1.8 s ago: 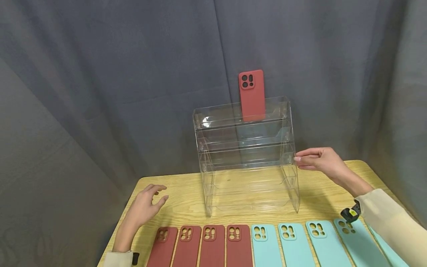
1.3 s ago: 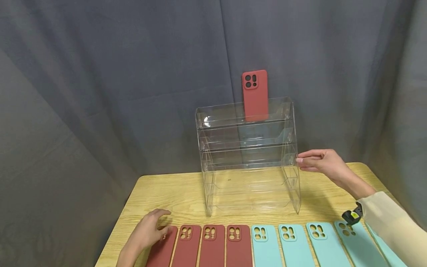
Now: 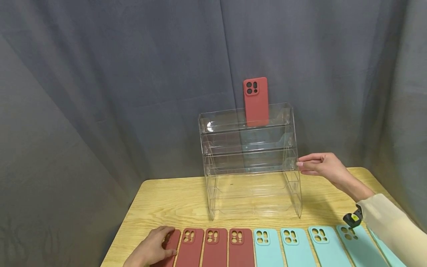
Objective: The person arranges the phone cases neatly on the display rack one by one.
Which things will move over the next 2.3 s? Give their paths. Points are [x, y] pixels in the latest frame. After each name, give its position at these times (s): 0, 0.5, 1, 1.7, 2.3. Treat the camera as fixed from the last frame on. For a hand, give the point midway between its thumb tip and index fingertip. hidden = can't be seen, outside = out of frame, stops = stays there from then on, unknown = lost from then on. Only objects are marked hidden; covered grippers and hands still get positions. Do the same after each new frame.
left hand: [180, 234] [180, 235] [181, 235] [181, 234] [179, 225]

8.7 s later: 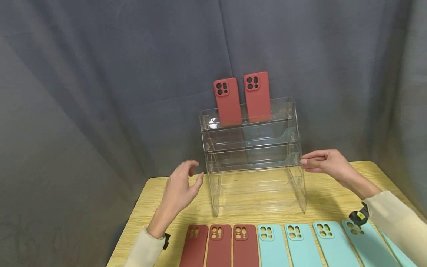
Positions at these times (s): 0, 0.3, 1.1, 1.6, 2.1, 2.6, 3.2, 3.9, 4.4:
red phone case: [194, 248] [194, 248] [197, 249] [197, 248] [198, 248] [197, 248] [192, 241] [199, 200] [205, 179]
left hand: [203, 167] [204, 200] [209, 233] [208, 232] [207, 231] [207, 230] [205, 216] [210, 180] [215, 160]

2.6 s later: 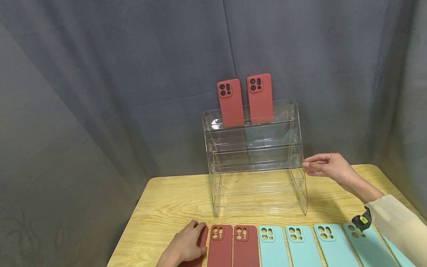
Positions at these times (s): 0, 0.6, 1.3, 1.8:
red phone case: [198, 247] [194, 240] [202, 200] [208, 178]
left hand: [208, 229] [207, 216] [212, 180] [218, 160]

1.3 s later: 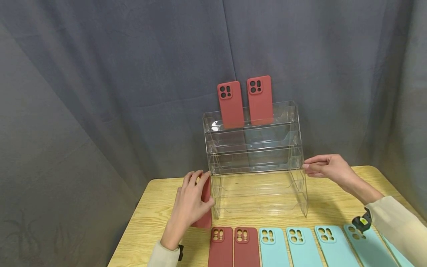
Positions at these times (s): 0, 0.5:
red phone case: [202, 201] [209, 179]
left hand: [212, 181] [218, 161]

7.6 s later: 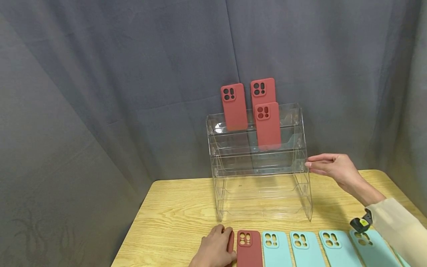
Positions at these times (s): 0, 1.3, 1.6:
red phone case: [227, 250] [232, 216] [236, 187]
left hand: [235, 235] [240, 191] [242, 167]

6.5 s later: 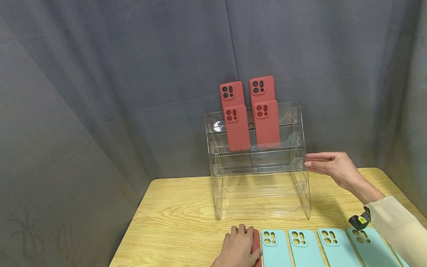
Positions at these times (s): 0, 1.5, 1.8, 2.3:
red phone case: [252, 251] [250, 249] [246, 241] [249, 191]
left hand: [257, 233] [253, 235] [253, 213] [253, 167]

